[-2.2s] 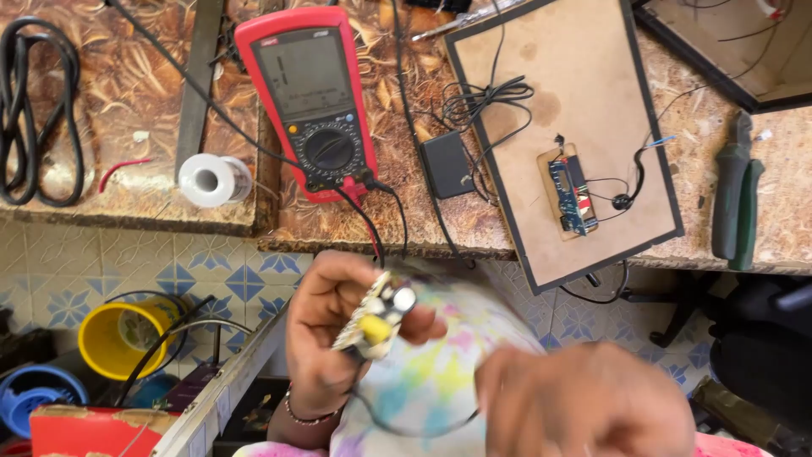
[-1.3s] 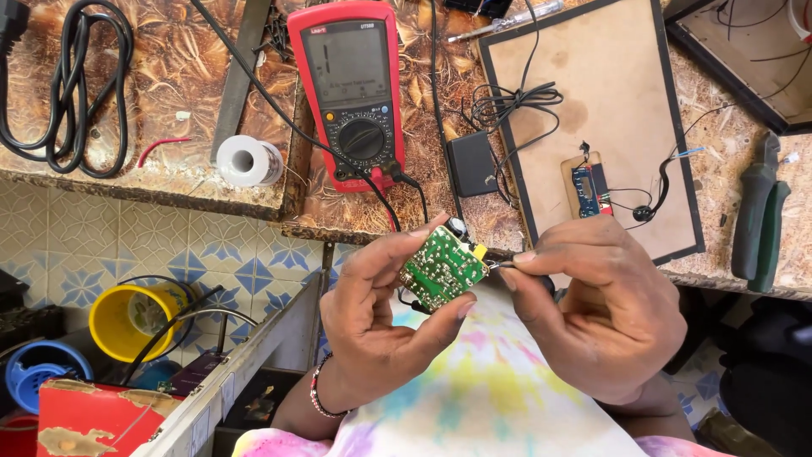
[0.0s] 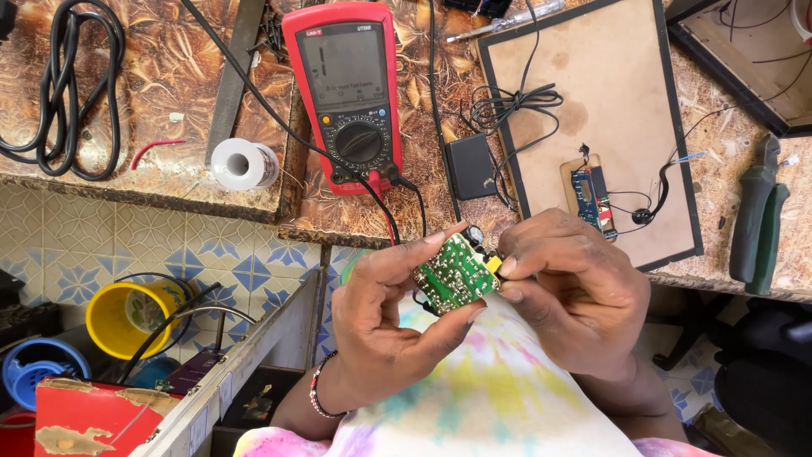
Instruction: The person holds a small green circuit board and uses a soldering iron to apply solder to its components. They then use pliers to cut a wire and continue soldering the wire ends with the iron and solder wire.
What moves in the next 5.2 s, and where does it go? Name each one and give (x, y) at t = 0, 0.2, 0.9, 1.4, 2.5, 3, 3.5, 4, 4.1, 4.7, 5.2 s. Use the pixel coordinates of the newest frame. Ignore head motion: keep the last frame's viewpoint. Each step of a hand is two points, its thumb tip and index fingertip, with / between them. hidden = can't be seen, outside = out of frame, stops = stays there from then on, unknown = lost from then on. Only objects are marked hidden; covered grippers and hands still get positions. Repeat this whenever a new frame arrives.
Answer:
small green circuit board: (455, 273) (443, 264) (409, 252) (368, 263) (247, 303) (240, 292) (237, 272) (252, 257) (255, 257) (255, 265) (255, 266)
soldering iron: hidden hidden hidden hidden hidden hidden (539, 168) (365, 265) (372, 260) (227, 154) (236, 146)
white spool of solder wire: (244, 165) (244, 165) (244, 165) (244, 165) (244, 165) (244, 165) (244, 165) (244, 165) (244, 165) (237, 188) (245, 193)
short black wire: (425, 305) (404, 296) (441, 293) (414, 296) hidden hidden hidden hidden hidden hidden hidden
left hand: (476, 312)/(431, 247) (464, 293)/(421, 243) (429, 274)/(411, 232) (398, 279)/(383, 241) (269, 307)/(264, 279) (261, 296)/(254, 269) (240, 277)/(254, 252) (258, 259)/(265, 246) (262, 259)/(268, 247) (262, 268)/(266, 254) (261, 269)/(265, 251)
right hand: (508, 286)/(512, 270) (498, 264)/(499, 248) (442, 253)/(446, 235) (401, 259)/(395, 243) (165, 147)/(167, 130) unknown

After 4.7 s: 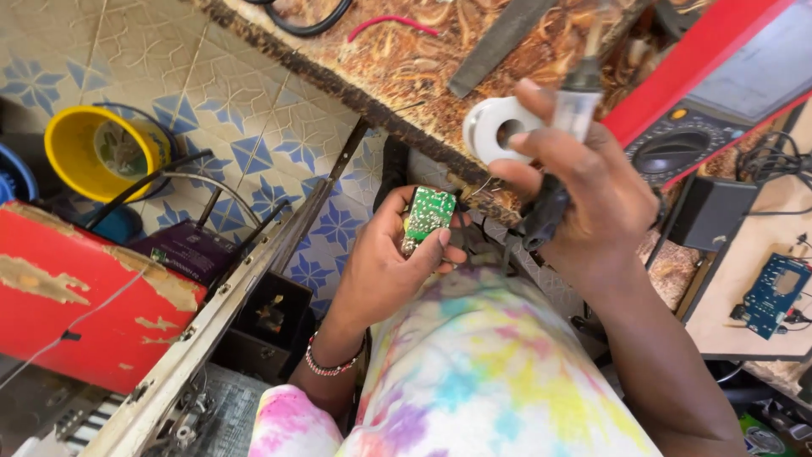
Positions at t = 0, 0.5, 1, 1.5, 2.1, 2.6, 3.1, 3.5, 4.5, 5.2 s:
soldering iron: (577, 102) (626, 106) (576, 296) (563, 291) (555, 284) (530, 296) (531, 296) (546, 291) stops
left hand: (447, 229)/(442, 207) (450, 231)/(446, 204) (445, 216)/(438, 191) stops
right hand: (497, 159)/(522, 142) (527, 198)/(579, 140) (628, 344)/(607, 306) (602, 331)/(577, 299) (581, 330)/(563, 297) (534, 336)/(523, 309) (537, 341)/(525, 311) (561, 327)/(544, 304) (575, 331)/(556, 302) (564, 328)/(548, 304)

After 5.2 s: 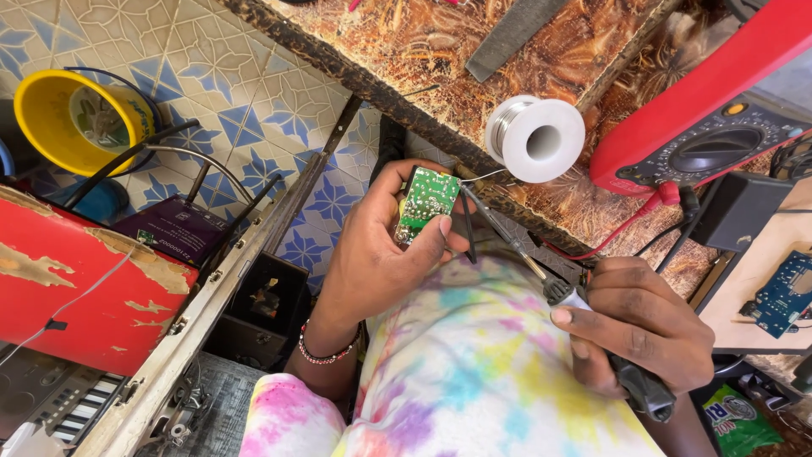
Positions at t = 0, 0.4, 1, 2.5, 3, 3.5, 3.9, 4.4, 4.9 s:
small green circuit board: (428, 202) (431, 203) (432, 208) (487, 285) (481, 282) (479, 281) (477, 276) stops
soldering iron: (563, 297) (563, 296) (563, 304) (717, 351) (713, 344) (697, 378) (678, 389) (656, 390) (644, 392)
short black wire: (469, 231) (473, 232) (473, 239) (522, 303) (516, 303) (516, 301) stops
left hand: (445, 219)/(442, 183) (450, 219)/(446, 182) (453, 226)/(447, 185) (499, 309)/(508, 254) (491, 306)/(502, 252) (500, 307)/(502, 249) (497, 303)/(498, 245) (493, 294)/(496, 241) (496, 295)/(499, 242)
right hand: (579, 341)/(562, 312) (578, 340)/(562, 312) (578, 350)/(561, 317) outside/(718, 370) (811, 403)/(726, 356) outside/(743, 383) outside/(713, 411) (689, 415)/(671, 408) (664, 443)/(655, 417)

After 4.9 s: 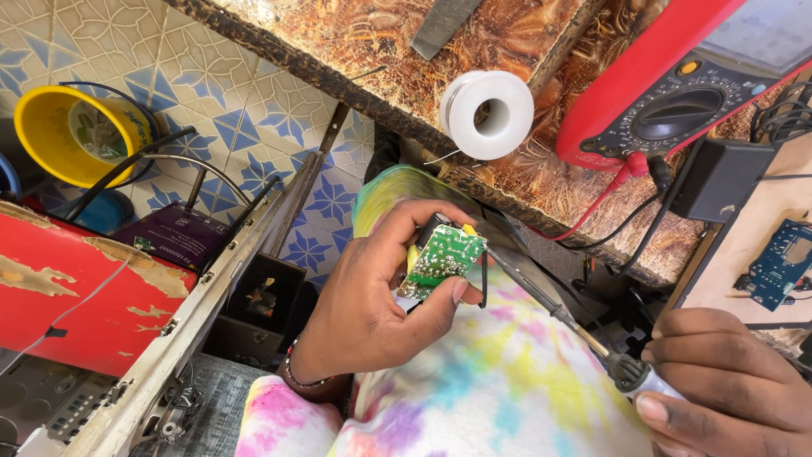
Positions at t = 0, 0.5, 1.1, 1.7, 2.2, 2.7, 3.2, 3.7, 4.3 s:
small green circuit board: (443, 258) (443, 258) (442, 258) (441, 259) (442, 263) (434, 254) (397, 203) stops
soldering iron: (629, 374) (626, 374) (620, 375) (619, 376) (619, 380) (646, 381) (564, 311) (542, 291) (540, 291)
short black wire: (485, 281) (484, 281) (482, 281) (481, 282) (482, 285) (475, 276) (438, 237) stops
left hand: (464, 281)/(466, 227) (463, 281)/(465, 228) (462, 281)/(463, 228) (461, 285)/(463, 229) (462, 287)/(463, 233) (456, 274)/(451, 223) (418, 218)/(415, 186) (420, 212)/(417, 179) (420, 215)/(418, 177)
right hand: (650, 426)/(640, 399) (650, 423)/(640, 400) (637, 423)/(627, 402) (637, 427)/(628, 403) (637, 425)/(628, 406) (652, 413)/(651, 401) (584, 363)/(571, 329) (550, 338)/(544, 307) (549, 340)/(543, 309)

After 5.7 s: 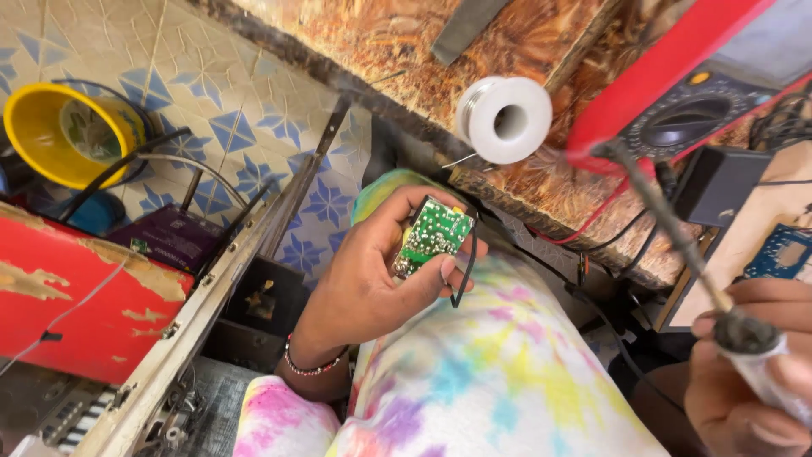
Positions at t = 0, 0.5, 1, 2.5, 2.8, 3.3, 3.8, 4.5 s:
small green circuit board: (433, 237) (446, 272) (511, 374) outside outside outside outside outside
short black wire: (468, 270) (493, 313) (578, 429) outside outside outside outside outside
left hand: (457, 254)/(456, 218) (476, 299)/(475, 244) (556, 435)/(542, 325) outside outside outside outside outside

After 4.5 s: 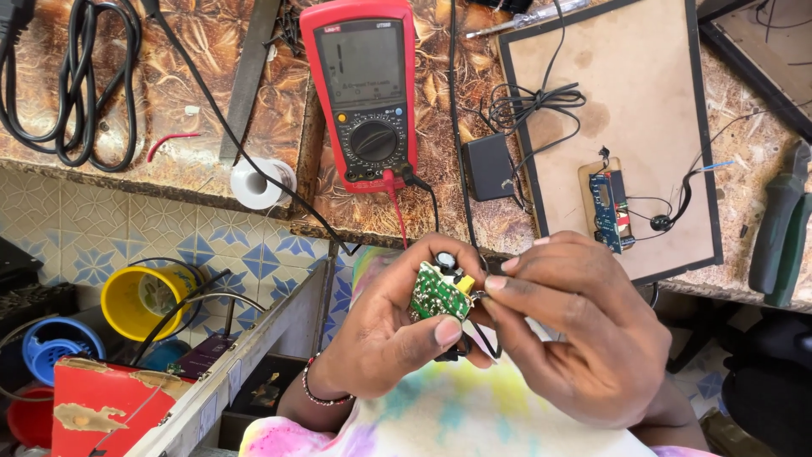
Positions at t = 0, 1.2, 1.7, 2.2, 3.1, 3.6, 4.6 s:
small green circuit board: (440, 292) (182, 397) (230, 397) (343, 334) (348, 334) (387, 328) (425, 362)
soldering iron: hidden hidden hidden (589, 393) (606, 404) (736, 319) (553, 276)
short black wire: (486, 340) (220, 381) (280, 396) (375, 289) (378, 287) (430, 299) (489, 331)
left hand: (457, 323)/(477, 280) (184, 424)/(223, 353) (220, 446)/(284, 358) (371, 348)/(367, 291) (371, 343)/(369, 288) (404, 358)/(424, 295) (440, 395)/(463, 329)

